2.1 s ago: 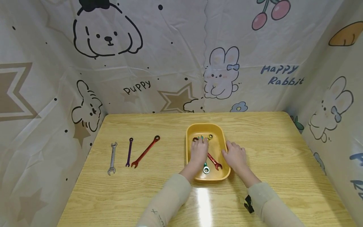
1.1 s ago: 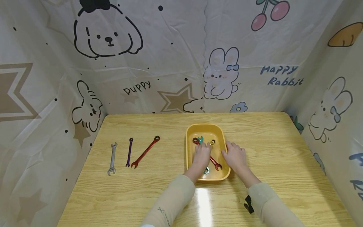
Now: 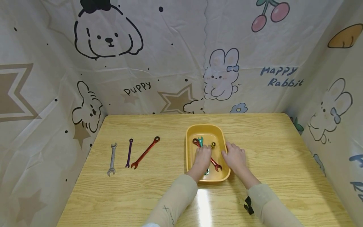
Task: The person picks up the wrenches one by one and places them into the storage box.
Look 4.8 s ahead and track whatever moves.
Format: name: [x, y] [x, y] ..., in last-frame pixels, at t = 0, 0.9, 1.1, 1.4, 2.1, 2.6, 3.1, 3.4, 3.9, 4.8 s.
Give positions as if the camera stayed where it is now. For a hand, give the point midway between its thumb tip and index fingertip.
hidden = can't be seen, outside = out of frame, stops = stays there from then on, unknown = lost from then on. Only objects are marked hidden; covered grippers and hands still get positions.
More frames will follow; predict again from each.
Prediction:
left hand: [208, 149] [207, 152] [207, 152] [207, 152] [209, 154] [210, 150] [212, 149] [210, 149] [202, 145] [186, 143]

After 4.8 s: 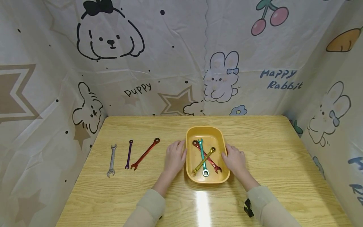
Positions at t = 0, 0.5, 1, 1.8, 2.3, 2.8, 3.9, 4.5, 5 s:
left hand: [186, 144] [178, 143] [172, 144] [160, 144] [155, 144] stops

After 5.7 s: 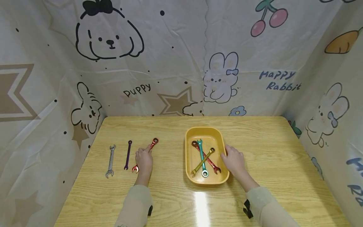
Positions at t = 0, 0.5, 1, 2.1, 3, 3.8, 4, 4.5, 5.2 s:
long red combination wrench: [145, 155] [145, 155] [145, 156] [148, 155] [152, 152] [161, 151] [163, 150] [168, 150] [173, 150]
left hand: [152, 146] [152, 147] [151, 147] [154, 146] [158, 144] [167, 142] [169, 142] [174, 142] [179, 141]

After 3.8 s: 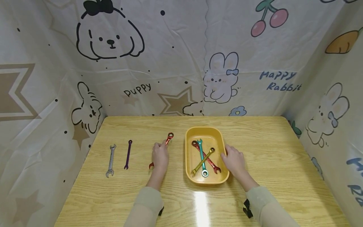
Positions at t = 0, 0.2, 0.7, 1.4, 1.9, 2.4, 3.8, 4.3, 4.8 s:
long red combination wrench: [161, 151] [163, 150] [168, 150] [173, 150] [176, 148] [182, 149] [193, 149] [196, 150] [198, 151]
left hand: [167, 142] [169, 142] [175, 141] [179, 141] [182, 140] [187, 140] [198, 141] [202, 143] [202, 147]

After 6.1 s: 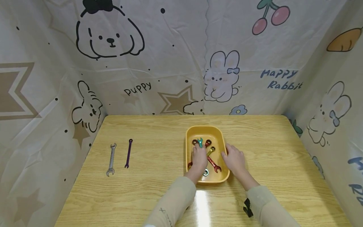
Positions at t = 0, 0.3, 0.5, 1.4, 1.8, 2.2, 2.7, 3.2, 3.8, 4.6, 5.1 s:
left hand: [202, 149] [202, 149] [202, 149] [203, 150] [205, 149] [207, 147] [207, 144] [202, 140] [191, 138] [175, 137] [164, 137]

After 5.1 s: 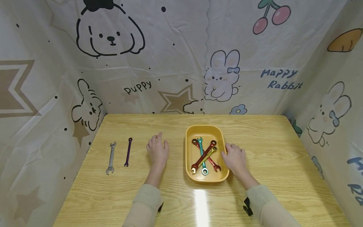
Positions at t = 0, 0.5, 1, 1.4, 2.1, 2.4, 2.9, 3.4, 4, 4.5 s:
left hand: [164, 136] [154, 138] [144, 139] [139, 141] [131, 145] stops

